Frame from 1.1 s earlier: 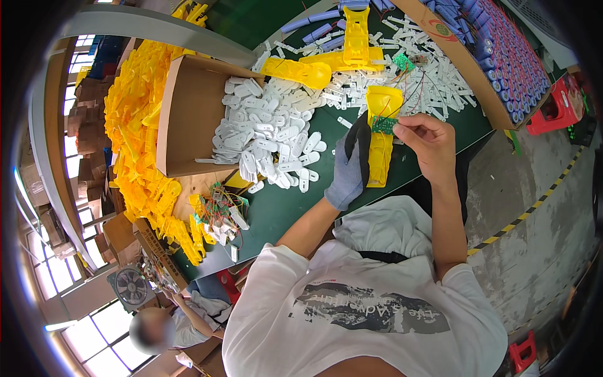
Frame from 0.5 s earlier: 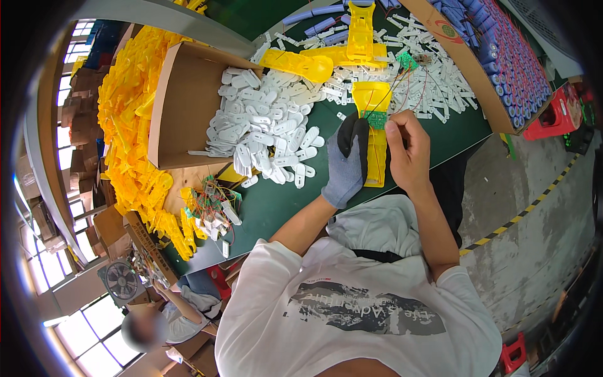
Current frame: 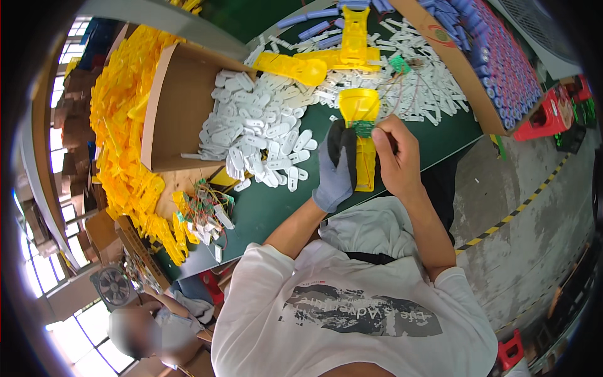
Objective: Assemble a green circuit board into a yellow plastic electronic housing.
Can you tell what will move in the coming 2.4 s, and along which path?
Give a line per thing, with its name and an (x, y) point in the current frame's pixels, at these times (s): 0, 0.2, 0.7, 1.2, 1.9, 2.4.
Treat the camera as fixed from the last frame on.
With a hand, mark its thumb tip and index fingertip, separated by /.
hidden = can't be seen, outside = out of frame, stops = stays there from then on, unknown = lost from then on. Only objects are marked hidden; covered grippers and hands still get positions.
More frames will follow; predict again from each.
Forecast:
yellow plastic housing: (362, 140) (332, 133) (342, 157) (351, 169) (345, 172) (349, 176)
green circuit board with wires: (364, 128) (324, 126) (319, 154) hidden hidden hidden
small white plastic strip: hidden hidden (380, 140) (380, 140) (380, 140) (391, 152)
left hand: (349, 136)/(353, 129) (315, 140)/(323, 121) (349, 191)/(348, 161) (349, 186)/(351, 171) (335, 183)/(340, 170) (344, 186)/(348, 173)
right hand: (374, 130)/(378, 136) (367, 173)/(376, 138) (368, 175)/(377, 149) (381, 184)/(387, 165) (390, 146)/(396, 141) (401, 155)/(406, 151)

